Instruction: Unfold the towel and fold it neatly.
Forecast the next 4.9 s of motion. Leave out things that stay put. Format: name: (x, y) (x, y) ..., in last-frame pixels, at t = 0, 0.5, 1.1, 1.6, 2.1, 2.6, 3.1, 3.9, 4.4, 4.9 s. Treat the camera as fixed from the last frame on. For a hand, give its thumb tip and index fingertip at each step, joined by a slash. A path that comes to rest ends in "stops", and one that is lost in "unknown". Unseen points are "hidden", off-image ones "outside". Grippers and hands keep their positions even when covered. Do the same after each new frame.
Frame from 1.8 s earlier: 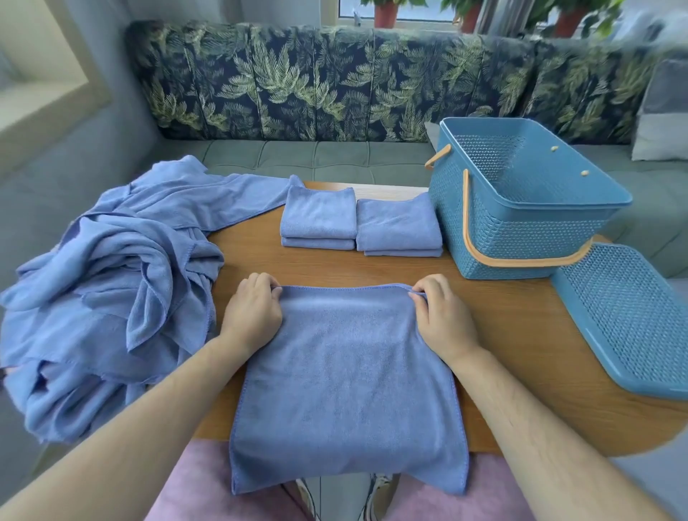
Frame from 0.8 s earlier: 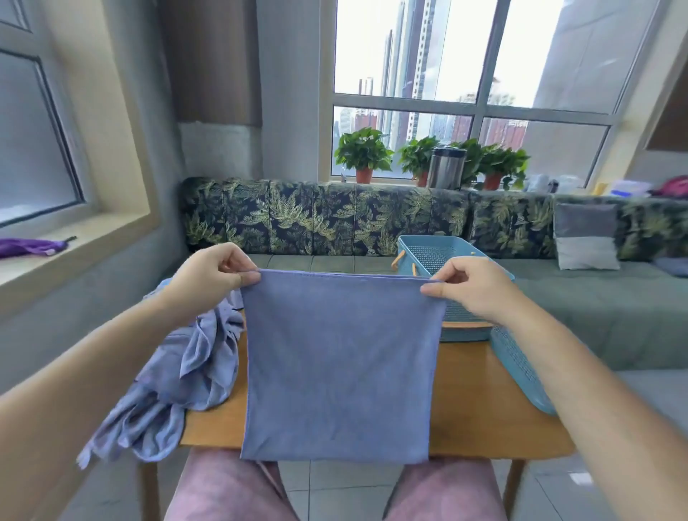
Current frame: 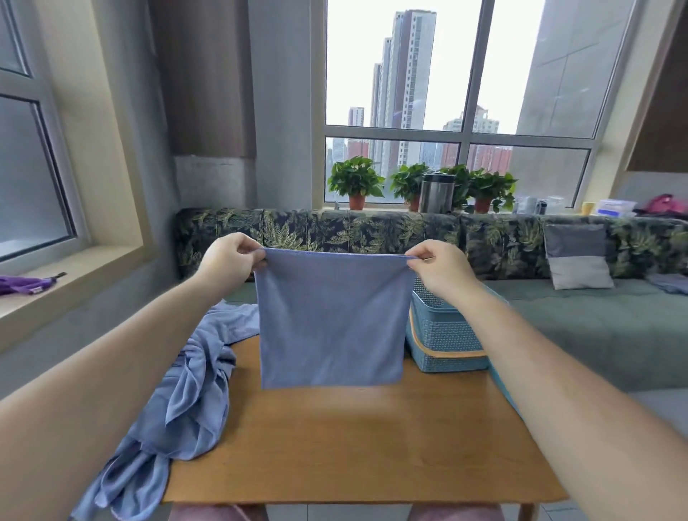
blue microfiber towel: (333, 319) (336, 368) (339, 433) (340, 405) (339, 406) (339, 405) (337, 408) (343, 425) (345, 410) (345, 425)
left hand: (260, 257)/(260, 258) (263, 390)/(263, 392) (265, 420)/(262, 424) (282, 366)/(279, 368) (288, 370)/(279, 369) (326, 395)/(323, 377) (300, 392)/(301, 372) (337, 417)/(332, 409) (328, 457)/(332, 457) (302, 502)/(313, 498)
right hand: (410, 263)/(405, 261) (414, 406)/(413, 405) (418, 429)/(418, 426) (397, 375)/(400, 378) (395, 367)/(406, 371) (351, 392)/(357, 376) (380, 392)/(384, 374) (345, 416)/(343, 407) (373, 453)/(369, 450) (401, 502)/(377, 488)

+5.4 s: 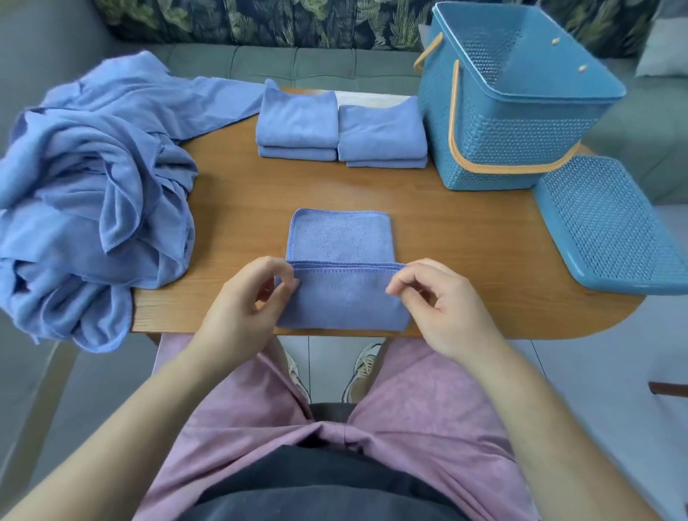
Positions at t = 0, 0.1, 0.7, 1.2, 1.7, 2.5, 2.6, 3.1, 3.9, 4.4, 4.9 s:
blue microfiber towel: (342, 274) (340, 266) (345, 240) (340, 244) (345, 246) (296, 89) (296, 97) (293, 93) (291, 100) stops
blue microfiber towel: (97, 167) (97, 167) (97, 167) (97, 167) (97, 167) (97, 167) (97, 167) (97, 167) (127, 170) (192, 204) (217, 213)
left hand: (293, 283)/(294, 289) (293, 260)/(306, 261) (334, 228)/(331, 208) (315, 252)/(307, 222) (318, 266)/(310, 240) (272, 87)/(262, 70) (281, 107)/(268, 99) (290, 125)/(292, 111) (136, 162)/(127, 142) (248, 212)/(254, 200) (193, 204)/(206, 201)
right hand: (401, 289)/(391, 294) (393, 265)/(379, 266) (367, 229)/(358, 200) (371, 243)/(384, 222) (379, 262)/(378, 238) (326, 96)/(329, 84) (318, 118)/(324, 111) (313, 128)/(313, 113) (210, 185)/(195, 157) (230, 188)/(221, 170) (251, 202)/(242, 202)

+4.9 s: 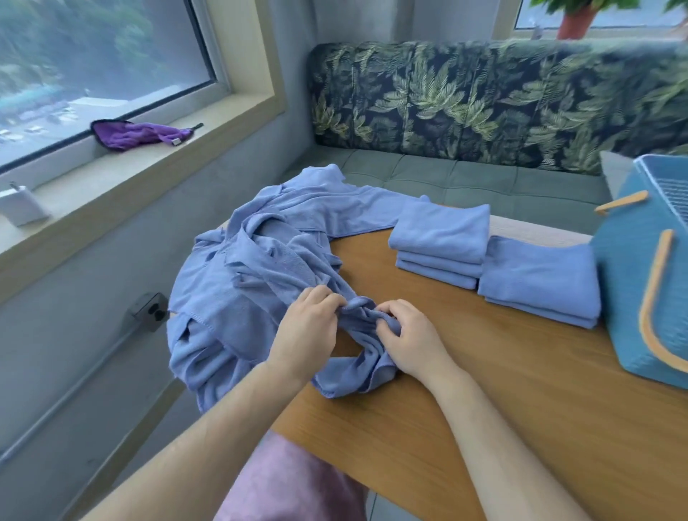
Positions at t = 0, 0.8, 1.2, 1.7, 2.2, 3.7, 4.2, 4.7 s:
blue microfiber towel: (346, 320) (457, 379) (470, 392) (518, 411) (545, 430) (524, 311) (483, 334) (474, 366)
left hand: (329, 312)/(341, 310) (449, 407)/(452, 387) (431, 360)/(427, 363) (485, 388)/(456, 406) (483, 343)/(473, 346) (398, 112)/(399, 92) (373, 347)/(363, 339) (362, 400)/(361, 397)
right hand: (380, 322)/(372, 319) (462, 405)/(466, 385) (464, 425)/(474, 391) (550, 407)/(585, 448) (619, 388)/(608, 395) outside (605, 445)/(612, 441) outside/(566, 507)

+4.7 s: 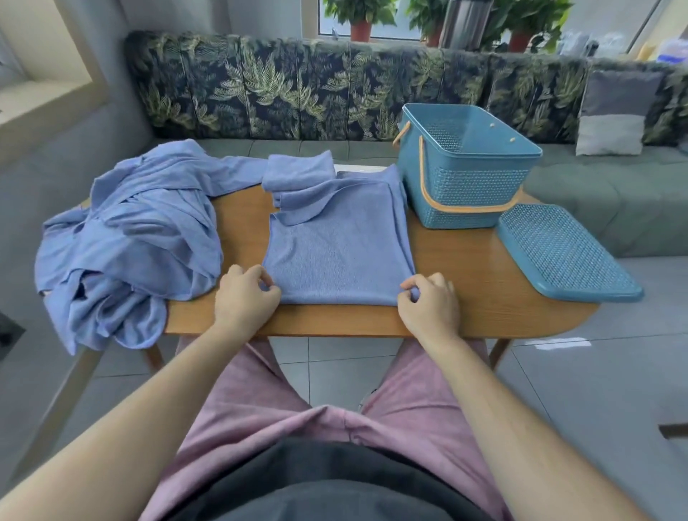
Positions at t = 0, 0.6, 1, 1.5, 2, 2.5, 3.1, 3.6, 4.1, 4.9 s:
blue microfiber towel: (340, 242) (341, 276) (337, 285) (335, 307) (335, 304) (339, 311) (339, 309) (338, 303) (341, 298) (337, 268)
left hand: (271, 289)/(270, 287) (333, 299)/(323, 285) (338, 289)/(336, 268) (306, 262)/(300, 257) (286, 244)/(284, 244) (280, 245)/(283, 239) (282, 243)/(281, 238) (277, 239)/(274, 240) (277, 234)/(270, 238) (251, 167)/(256, 162)
right hand: (410, 295)/(404, 293) (357, 304)/(361, 281) (347, 285)/(348, 261) (353, 261)/(344, 252) (386, 250)/(386, 249) (401, 245)/(406, 253) (404, 248)/(401, 243) (406, 243)/(402, 241) (406, 236)/(408, 244) (414, 170)/(411, 169)

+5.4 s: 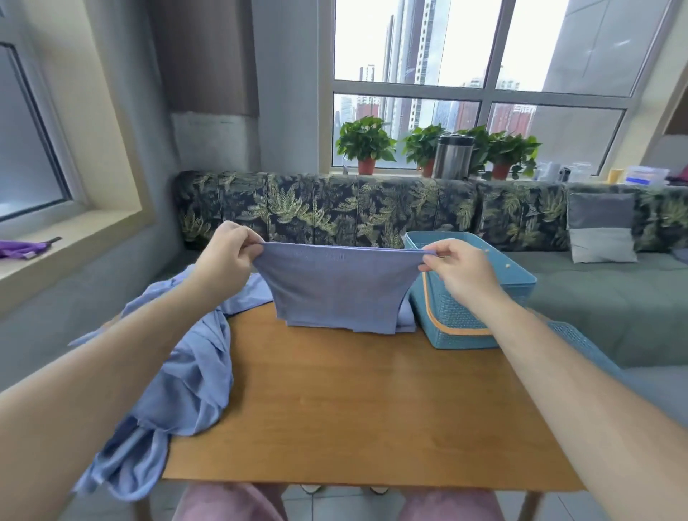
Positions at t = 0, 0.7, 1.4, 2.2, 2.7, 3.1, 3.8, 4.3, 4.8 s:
blue microfiber towel: (339, 287) (339, 395) (343, 399) (346, 386) (339, 390) (341, 389) (345, 411) (342, 419) (345, 435)
left hand: (254, 247)/(260, 251) (259, 414)/(262, 416) (278, 352)/(281, 347) (308, 359)/(305, 341) (323, 376)/(309, 356) (322, 375)/(311, 354) (328, 435)/(338, 420) (313, 500)/(354, 476) (320, 438)/(319, 414)
right hand: (429, 259)/(426, 256) (423, 428)/(421, 427) (413, 371)/(413, 374) (394, 358)/(402, 346) (357, 377)/(364, 357) (375, 375)/(380, 357) (367, 478)/(382, 447) (397, 498)/(374, 458) (389, 458)/(386, 438)

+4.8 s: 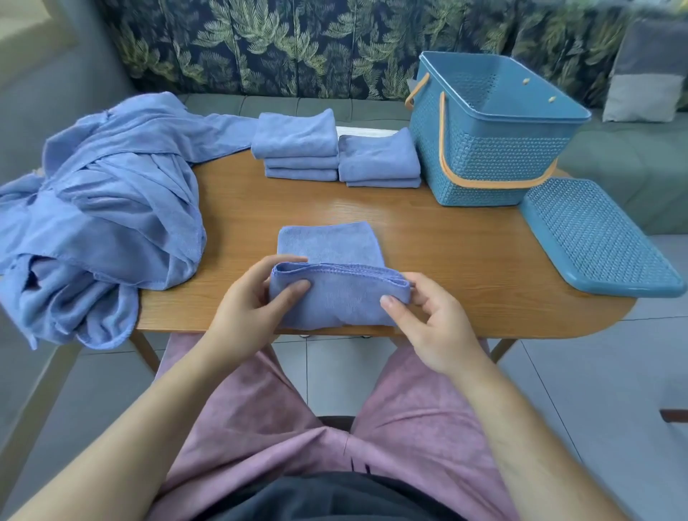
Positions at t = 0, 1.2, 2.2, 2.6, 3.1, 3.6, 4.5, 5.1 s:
blue microfiber towel: (338, 279) (340, 281) (339, 284) (338, 282) (338, 280) (341, 281) (380, 132) (380, 139)
left hand: (308, 282)/(306, 258) (300, 286)/(301, 257) (316, 302)/(323, 270) (300, 289)/(299, 265) (298, 288)/(303, 257) (305, 295)/(310, 270) (352, 141)/(353, 135) (367, 177)/(363, 164)
right hand: (385, 302)/(383, 283) (379, 299)/(377, 271) (350, 326)/(351, 283) (373, 302)/(380, 289) (372, 306)/(378, 274) (368, 310)/(370, 285) (401, 156)/(402, 136) (380, 176)/(382, 165)

